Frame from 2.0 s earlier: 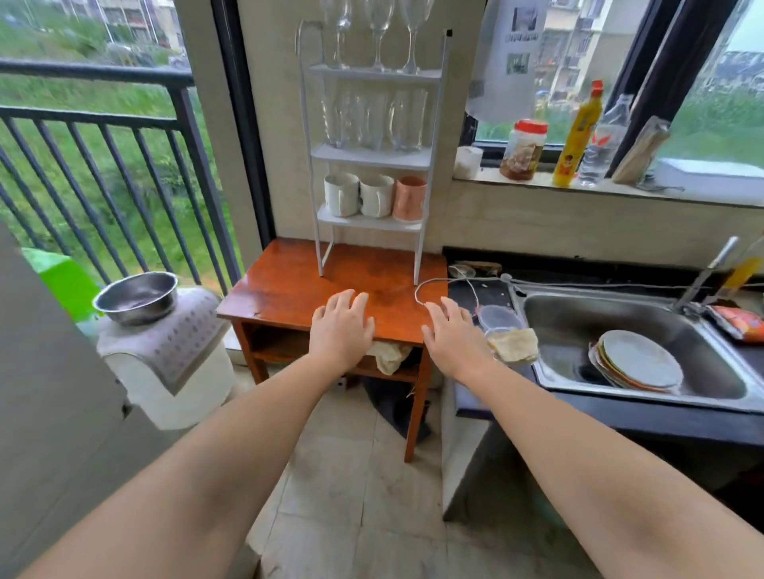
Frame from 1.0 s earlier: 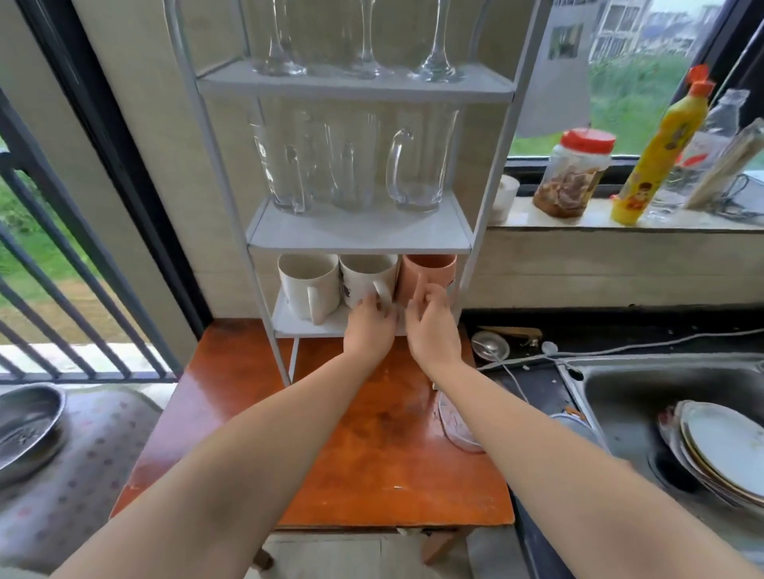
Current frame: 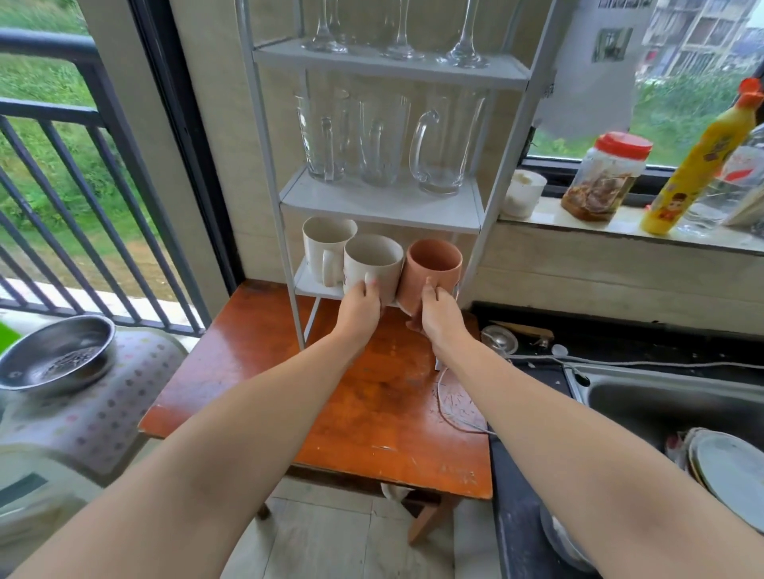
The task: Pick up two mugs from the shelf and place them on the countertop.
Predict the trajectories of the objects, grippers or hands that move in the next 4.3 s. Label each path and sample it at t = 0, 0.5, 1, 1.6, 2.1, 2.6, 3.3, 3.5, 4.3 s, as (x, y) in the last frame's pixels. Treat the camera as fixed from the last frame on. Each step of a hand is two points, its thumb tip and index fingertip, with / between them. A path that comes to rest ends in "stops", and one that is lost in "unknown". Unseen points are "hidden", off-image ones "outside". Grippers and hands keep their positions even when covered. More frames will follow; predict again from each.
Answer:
white ceramic mug: (372, 265) (367, 314) (498, 499) hidden hidden hidden hidden hidden hidden
pink ceramic mug: (430, 273) (436, 318) outside hidden hidden hidden hidden hidden hidden
left hand: (372, 274)/(379, 290) (360, 318)/(373, 335) (479, 499)/(483, 512) unknown
right hand: (431, 279)/(416, 291) (442, 323)/(424, 349) outside unknown

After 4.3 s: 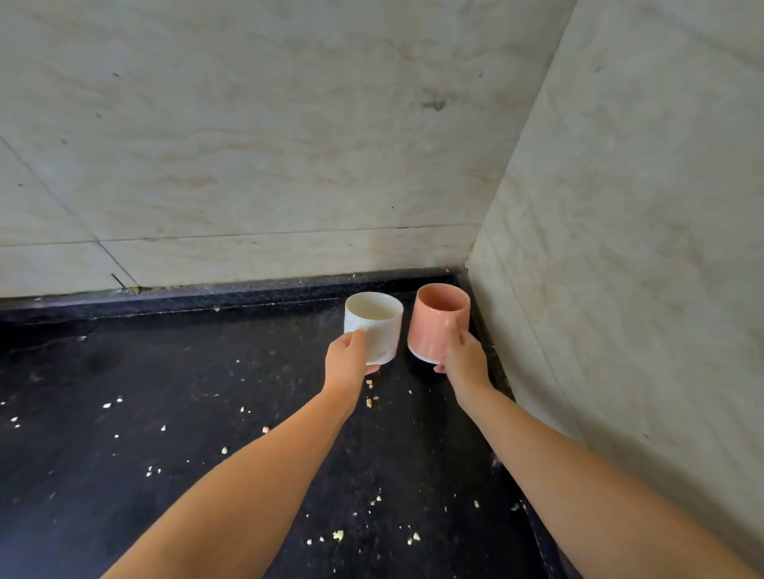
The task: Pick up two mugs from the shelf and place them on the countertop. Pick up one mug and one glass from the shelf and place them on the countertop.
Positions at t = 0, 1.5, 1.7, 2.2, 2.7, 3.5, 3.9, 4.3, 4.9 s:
white ceramic mug: (374, 326) (386, 300) stops
pink ceramic mug: (438, 321) (434, 303) stops
left hand: (358, 335)/(368, 333) (361, 325)/(365, 328) (349, 331)/(347, 333) (215, 429)/(203, 412) outside unknown
right hand: (453, 316)/(447, 324) (441, 308)/(447, 319) (457, 329)/(468, 322) (309, 381)/(287, 346) outside unknown

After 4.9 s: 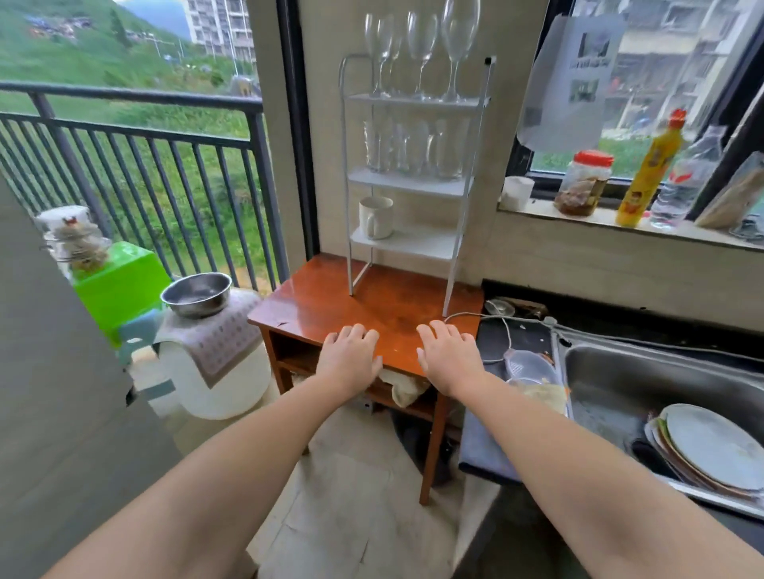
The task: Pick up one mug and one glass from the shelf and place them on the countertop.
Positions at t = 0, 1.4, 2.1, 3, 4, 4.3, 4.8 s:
white ceramic mug: (376, 216) (373, 210) (362, 215) (428, 325) hidden hidden hidden
tall smooth glass with handle: (448, 149) (431, 136) (417, 148) (504, 360) hidden hidden hidden
left hand: (380, 351)/(374, 336) (377, 218)/(380, 223) (361, 214)/(366, 224) (423, 322)/(428, 333) unknown
right hand: (418, 347)/(419, 328) (432, 139)/(421, 146) (429, 141)/(419, 155) (531, 351)/(505, 370) unknown

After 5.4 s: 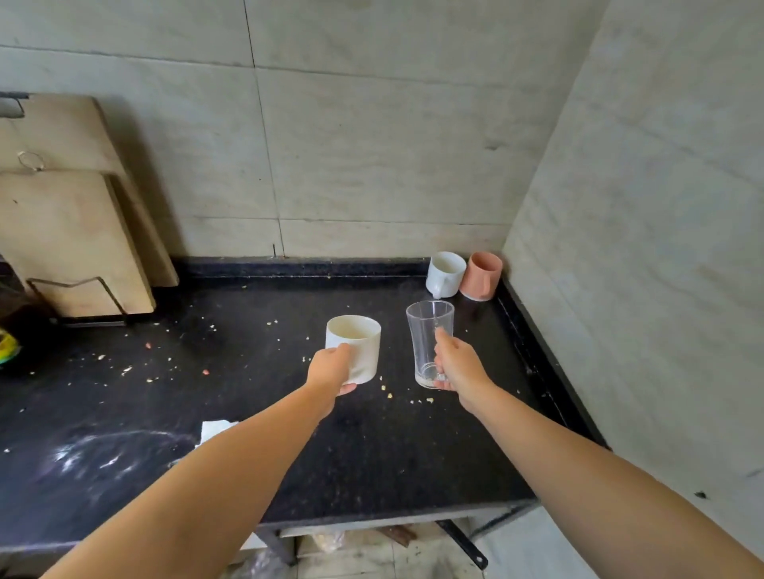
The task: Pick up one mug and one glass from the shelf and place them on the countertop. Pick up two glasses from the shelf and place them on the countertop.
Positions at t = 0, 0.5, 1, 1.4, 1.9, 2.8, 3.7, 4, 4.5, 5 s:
white ceramic mug: (353, 347) (367, 287) (376, 276) (381, 272) (384, 274) (384, 274) hidden hidden hidden hidden
tall smooth glass with handle: (431, 343) (410, 283) (415, 267) (417, 266) (419, 268) (419, 268) hidden hidden hidden hidden
left hand: (341, 353)/(346, 352) (359, 294)/(367, 303) (371, 283)/(378, 287) (377, 284)/(380, 288) (374, 284)/(366, 287) (166, 457)/(141, 439) unknown
right hand: (439, 327)/(430, 341) (414, 278)/(405, 291) (416, 270)/(409, 283) (419, 270)/(405, 281) (414, 280)/(421, 284) (223, 415)/(195, 395) unknown

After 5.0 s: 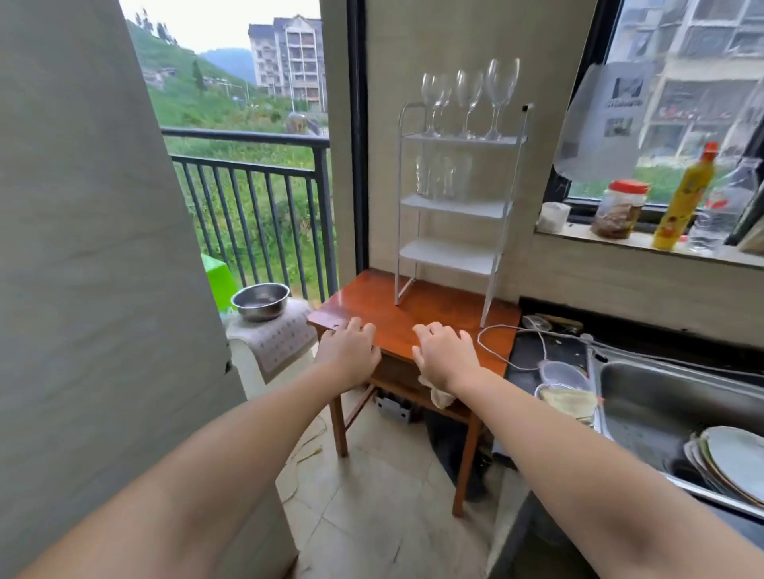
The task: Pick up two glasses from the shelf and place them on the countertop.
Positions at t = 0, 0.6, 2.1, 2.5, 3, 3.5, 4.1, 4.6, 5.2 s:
faceted glass with handle: (425, 177) (425, 177) (421, 178) (406, 185) (391, 289) (481, 462) hidden hidden hidden
ribbed glass with handle: (449, 178) (449, 178) (453, 179) (448, 191) (436, 300) (559, 541) hidden hidden hidden
left hand: (377, 341)/(368, 334) (417, 226)/(411, 224) (420, 176)/(428, 183) (407, 183)/(411, 189) (385, 284)/(392, 296) (484, 457)/(466, 469) unknown
right hand: (416, 344)/(417, 329) (440, 226)/(443, 218) (459, 173)/(451, 183) (460, 183)/(450, 196) (452, 298)/(439, 311) (592, 555)/(561, 576) unknown

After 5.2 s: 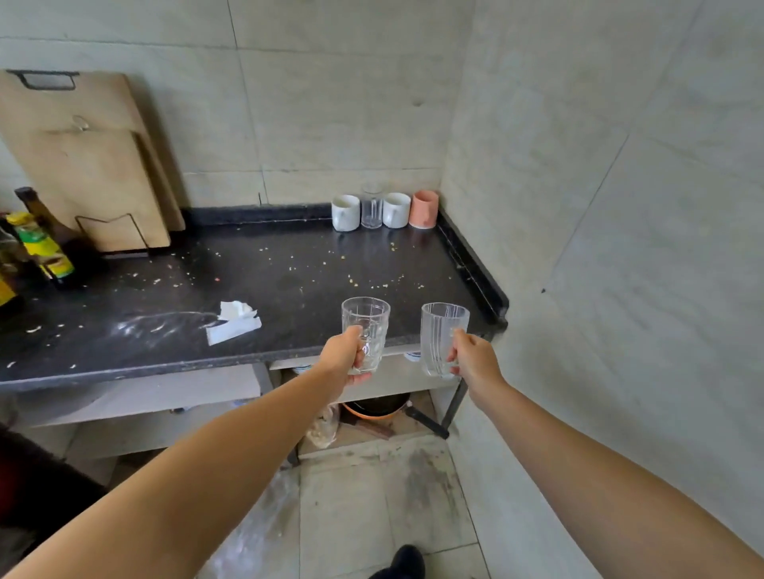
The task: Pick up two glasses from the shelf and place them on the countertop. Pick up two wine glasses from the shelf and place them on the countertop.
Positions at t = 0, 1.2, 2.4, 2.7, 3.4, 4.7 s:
faceted glass with handle: (365, 333) (406, 209) (412, 202) (412, 202) (412, 202) hidden
ribbed glass with handle: (443, 339) (434, 208) (437, 203) (437, 203) (437, 203) hidden
left hand: (359, 330)/(360, 345) (402, 218)/(409, 221) (401, 219)/(402, 225) (391, 198)/(389, 196) (284, 210)/(267, 201) unknown
right hand: (457, 329)/(451, 351) (441, 214)/(433, 222) (442, 218)/(439, 222) (427, 197)/(428, 187) (308, 204)/(297, 196) outside

